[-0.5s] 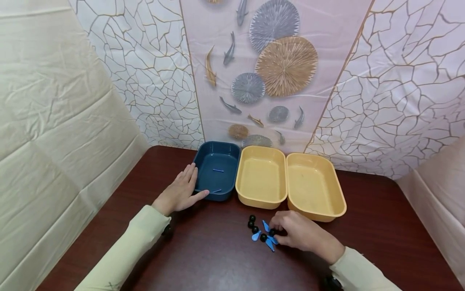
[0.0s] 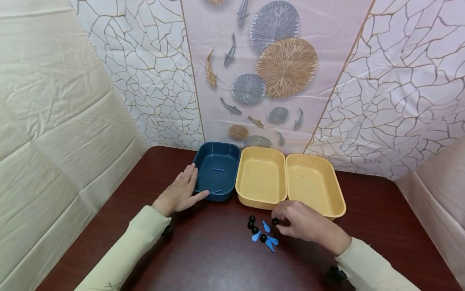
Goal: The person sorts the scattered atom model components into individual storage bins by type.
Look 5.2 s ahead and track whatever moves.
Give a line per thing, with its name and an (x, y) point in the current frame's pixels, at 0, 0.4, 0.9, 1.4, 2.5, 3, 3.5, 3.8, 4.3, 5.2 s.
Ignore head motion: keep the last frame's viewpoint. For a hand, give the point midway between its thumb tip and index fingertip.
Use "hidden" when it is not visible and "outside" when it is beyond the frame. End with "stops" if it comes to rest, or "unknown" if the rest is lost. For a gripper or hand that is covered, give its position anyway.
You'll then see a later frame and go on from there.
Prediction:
black atom ball: (275, 221) (276, 205) (269, 190) (258, 180) (244, 179) stops
right hand: (279, 222) (280, 206) (274, 192) (262, 182) (267, 171) (274, 186) (277, 211) (276, 224) (271, 236) (267, 240)

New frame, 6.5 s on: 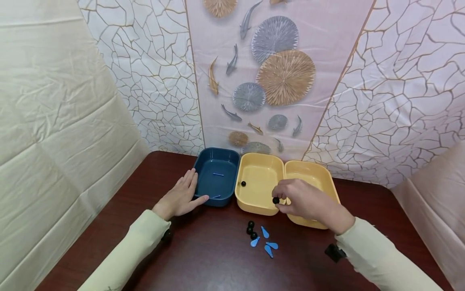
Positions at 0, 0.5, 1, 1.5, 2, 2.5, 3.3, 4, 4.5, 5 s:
black atom ball: (276, 200) (278, 187) (274, 182) (266, 186) (262, 188) (252, 200) stops
right hand: (280, 203) (281, 189) (275, 184) (268, 189) (267, 190) (272, 189) (275, 208) (265, 229) (260, 235) (260, 234)

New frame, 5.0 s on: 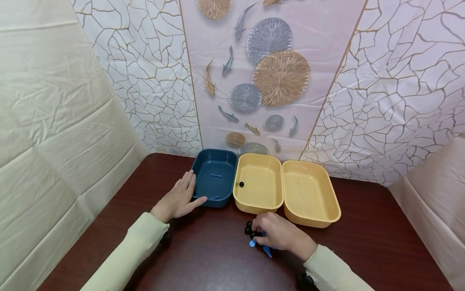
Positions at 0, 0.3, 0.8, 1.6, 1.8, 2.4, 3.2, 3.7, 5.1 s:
black atom ball: (254, 234) (257, 233) (262, 223) (266, 198) (264, 194) (257, 189) (241, 193) stops
right hand: (258, 234) (262, 233) (267, 224) (271, 199) (269, 195) (263, 190) (263, 191) (264, 192) (256, 224)

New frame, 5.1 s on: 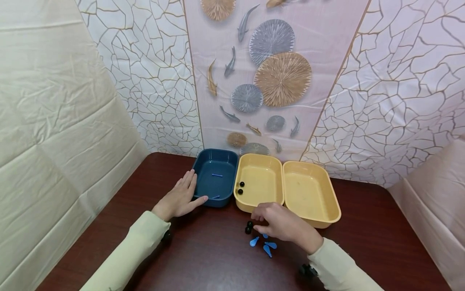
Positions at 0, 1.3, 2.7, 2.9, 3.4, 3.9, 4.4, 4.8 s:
black atom ball: (248, 230) (248, 232) (259, 204) (263, 196) (265, 185) (262, 185) (261, 190) (261, 190)
right hand: (257, 224) (253, 233) (263, 207) (267, 199) (268, 187) (266, 187) (263, 193) (266, 192)

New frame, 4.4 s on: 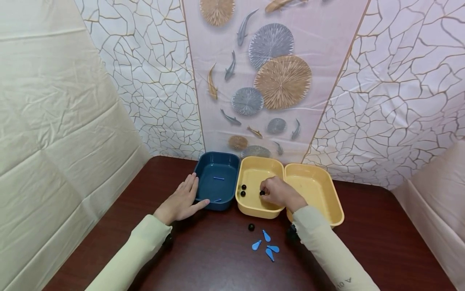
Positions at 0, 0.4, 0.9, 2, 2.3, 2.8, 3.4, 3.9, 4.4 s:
right hand: (265, 195) (267, 195) (275, 189) (268, 215) (266, 221) (262, 226) (259, 229) stops

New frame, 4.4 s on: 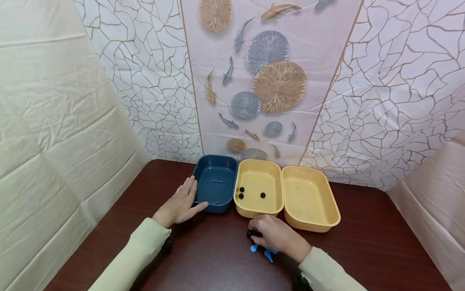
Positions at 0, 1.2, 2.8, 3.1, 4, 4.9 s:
black atom ball: (251, 233) (262, 213) (255, 188) (254, 192) (242, 194) (242, 194)
right hand: (256, 234) (268, 214) (260, 189) (260, 190) (269, 197) (274, 233)

